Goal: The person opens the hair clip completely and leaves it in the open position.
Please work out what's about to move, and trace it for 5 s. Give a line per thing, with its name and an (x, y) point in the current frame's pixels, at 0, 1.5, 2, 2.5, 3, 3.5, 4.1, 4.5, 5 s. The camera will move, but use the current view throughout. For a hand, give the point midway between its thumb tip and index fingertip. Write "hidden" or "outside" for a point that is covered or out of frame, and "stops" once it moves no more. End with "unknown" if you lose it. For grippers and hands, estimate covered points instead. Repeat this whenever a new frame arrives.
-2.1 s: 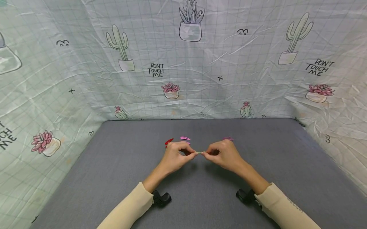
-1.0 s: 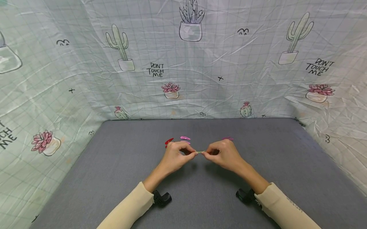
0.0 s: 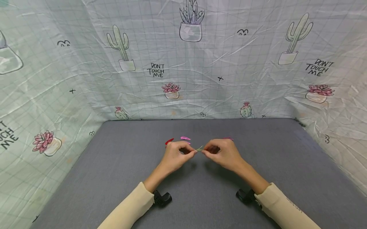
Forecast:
green hair clip: (200, 150) (202, 149) (217, 145) (233, 140) (233, 145) stops
left hand: (195, 153) (198, 151) (213, 147) (229, 141) (229, 145) (228, 145) (227, 145) (227, 145) (216, 139)
right hand: (202, 153) (206, 151) (221, 148) (236, 142) (237, 147) (236, 147) (235, 147) (236, 146) (231, 138)

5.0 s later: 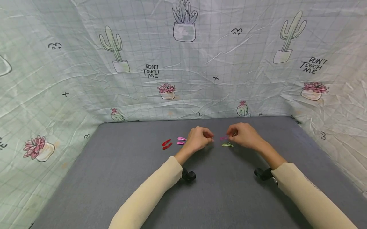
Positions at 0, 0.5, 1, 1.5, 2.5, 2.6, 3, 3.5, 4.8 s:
pink hair clip: (181, 143) (181, 143) (181, 143) (182, 144) (183, 144) (184, 144) (188, 145) (193, 148) (199, 153)
left hand: (212, 139) (188, 135) (176, 140) (178, 143) (179, 145) (180, 145) (184, 146) (189, 148) (194, 154)
right hand: (228, 137) (207, 135) (191, 139) (184, 144) (187, 145) (188, 145) (192, 146) (197, 149) (202, 155)

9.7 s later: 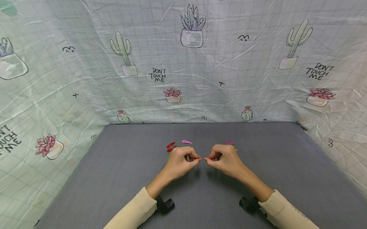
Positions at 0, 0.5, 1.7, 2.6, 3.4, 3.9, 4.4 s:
pink hair clip: (203, 159) (203, 158) (202, 158) (202, 157) (201, 157) (203, 155) (215, 152)
left hand: (198, 160) (198, 160) (197, 160) (197, 160) (197, 159) (198, 157) (211, 153)

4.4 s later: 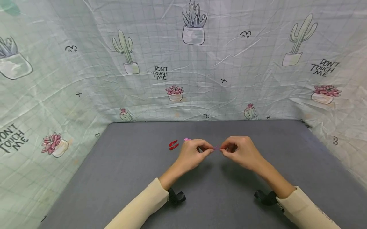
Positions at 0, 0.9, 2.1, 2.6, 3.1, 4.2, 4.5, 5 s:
pink hair clip: (217, 149) (237, 153) stops
left hand: (212, 150) (232, 152) (233, 153) (224, 149) (198, 139) (184, 138) stops
right hand: (221, 152) (242, 154) (242, 155) (240, 149) (221, 141) (191, 140) (192, 141) (193, 143)

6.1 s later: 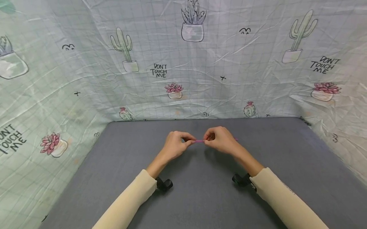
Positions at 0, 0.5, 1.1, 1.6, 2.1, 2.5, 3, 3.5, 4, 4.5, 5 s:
pink hair clip: (199, 141) (204, 149) (204, 152) stops
left hand: (194, 141) (199, 149) (199, 153) (199, 155) stops
right hand: (203, 142) (208, 151) (208, 154) stops

